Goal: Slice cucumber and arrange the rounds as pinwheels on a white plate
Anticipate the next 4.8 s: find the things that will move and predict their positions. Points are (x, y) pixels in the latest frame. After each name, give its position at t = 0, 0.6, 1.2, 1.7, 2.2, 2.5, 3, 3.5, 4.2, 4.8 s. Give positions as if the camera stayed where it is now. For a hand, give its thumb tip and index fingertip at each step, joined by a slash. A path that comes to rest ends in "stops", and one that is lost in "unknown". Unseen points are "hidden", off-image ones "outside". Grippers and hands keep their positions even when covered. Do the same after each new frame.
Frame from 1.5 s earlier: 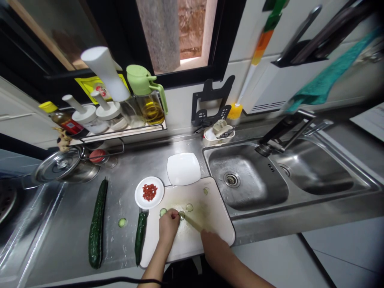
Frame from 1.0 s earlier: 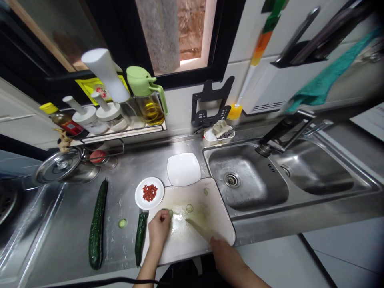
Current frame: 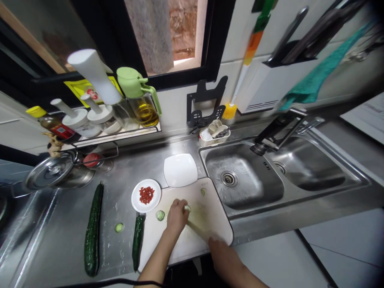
kitchen knife with black handle: (203, 234) (204, 235) (200, 235) (192, 229) (190, 226) (188, 225) (194, 231) (196, 232) (211, 224) (217, 216)
thin cucumber slice: (187, 208) (183, 210) (178, 213) (178, 213) (178, 213) (177, 213) (178, 213) (160, 215) stops
left hand: (185, 210)/(187, 205) (188, 209)/(190, 209) (174, 213)/(176, 218) (173, 214)/(175, 218) (173, 213)/(175, 216) (172, 212)/(175, 216) (174, 213)/(175, 217) (155, 217)/(157, 218) (161, 220)/(156, 213) (162, 220)/(157, 212)
right hand: (219, 251)/(209, 244) (221, 251)/(210, 244) (220, 250)/(209, 242) (209, 240)/(200, 234) (207, 239)/(198, 233) (206, 240)/(197, 234) (217, 249)/(206, 241) (219, 247)/(210, 242) (225, 245)/(213, 224) (222, 225)/(214, 209)

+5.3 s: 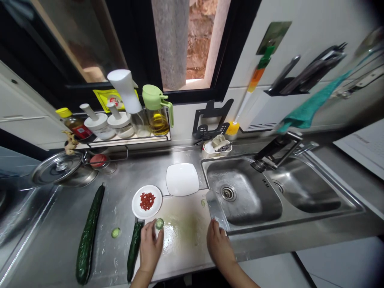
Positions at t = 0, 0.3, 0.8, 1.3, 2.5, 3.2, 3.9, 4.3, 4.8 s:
white square plate: (182, 179) (182, 179) (182, 179) (185, 186) (188, 222) stops
left hand: (160, 230)/(155, 220) (170, 207)/(164, 198) (173, 190)/(168, 189) (173, 199)/(170, 197) (175, 238)/(172, 236) (156, 225)/(158, 219) (156, 222)/(158, 223) (157, 222)/(159, 224) (157, 223)/(159, 218)
right hand: (217, 237)/(211, 221) (210, 216)/(208, 210) (199, 183)/(197, 181) (203, 191)/(200, 187) (207, 231)/(207, 218) stops

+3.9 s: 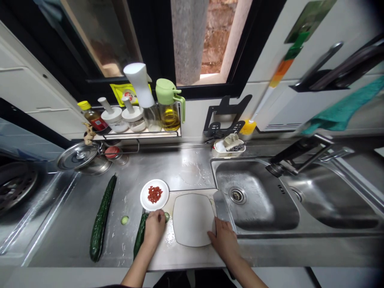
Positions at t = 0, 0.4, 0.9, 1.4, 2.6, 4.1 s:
thin cucumber slice: (167, 216) (167, 216) (167, 216) (167, 216) (167, 216) (192, 213)
left hand: (162, 215)/(164, 217) (163, 215)/(165, 217) (163, 216)/(165, 212) (162, 216)/(165, 217) (163, 217)/(166, 219) (191, 211)/(190, 210)
right hand: (213, 232)/(213, 221) (213, 232)/(214, 220) (214, 232)/(215, 219) (213, 231)/(215, 218) (214, 232)/(214, 219) (196, 215)/(194, 218)

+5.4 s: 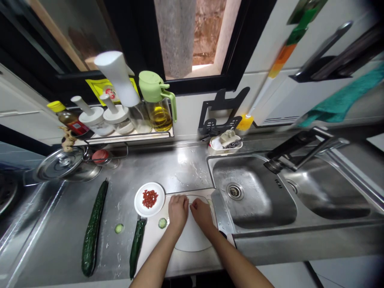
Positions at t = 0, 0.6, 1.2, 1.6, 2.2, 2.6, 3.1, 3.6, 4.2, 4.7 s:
thin cucumber slice: (163, 222) (163, 222) (163, 222) (163, 222) (165, 221) (182, 221) (186, 221) (188, 210) (190, 204) (191, 204)
left hand: (185, 199)/(187, 200) (183, 213)/(190, 203) (174, 216)/(177, 206) (157, 226)/(157, 219) (163, 225)/(163, 226) (180, 223)/(179, 224) (184, 215)/(187, 221) (186, 212)/(184, 210) (184, 205)/(186, 204) (186, 205)/(187, 203)
right hand: (193, 205)/(193, 207) (197, 216)/(190, 208) (197, 217)/(191, 209) (198, 222)/(192, 216) (197, 226)/(190, 223) (188, 220)/(185, 218) (188, 220)/(188, 221) (194, 209)/(192, 212) (195, 199)/(194, 201) (194, 198)/(194, 201)

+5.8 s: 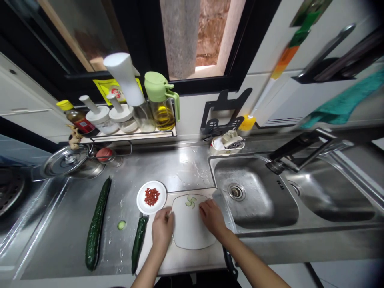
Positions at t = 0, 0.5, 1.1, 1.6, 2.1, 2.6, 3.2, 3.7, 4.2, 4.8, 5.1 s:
thin cucumber slice: (164, 221) (164, 221) (164, 220) (181, 222) (192, 224) (202, 219) (207, 217) stops
left hand: (171, 213)/(171, 209) (161, 223)/(162, 217) (160, 222)/(162, 223) (178, 223)/(177, 223) (189, 215)/(192, 222) (200, 219)/(197, 217) (202, 219)/(204, 220) (202, 219)/(204, 218) (202, 219)/(204, 220) (189, 219)/(192, 215) (162, 223)/(163, 217)
right hand: (202, 207)/(200, 209) (202, 220)/(199, 224) (201, 222)/(198, 226) (190, 224)/(186, 220) (196, 224)/(195, 224) (209, 219)/(207, 221) (212, 213)/(211, 216) (214, 216)/(212, 217) (216, 226)/(209, 216) (214, 226)/(209, 218) (210, 230)/(205, 224)

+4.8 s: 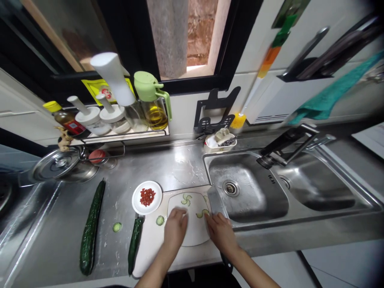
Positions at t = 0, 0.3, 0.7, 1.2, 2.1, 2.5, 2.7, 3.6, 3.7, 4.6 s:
thin cucumber slice: (160, 220) (160, 220) (160, 220) (161, 219) (186, 223) (197, 226) (202, 223) (203, 213) stops
left hand: (184, 216)/(187, 213) (158, 222)/(159, 216) (157, 224)/(160, 219) (157, 223)/(160, 223) (185, 219)/(184, 222) (197, 223)/(196, 221) (201, 222)/(200, 218) (198, 211)/(204, 211) stops
right hand: (210, 222)/(204, 214) (206, 226)/(200, 220) (205, 228)/(199, 224) (200, 228)/(196, 225) (192, 224)/(190, 226) (200, 228)/(197, 230) (207, 226)/(203, 226) (208, 216)/(204, 218) stops

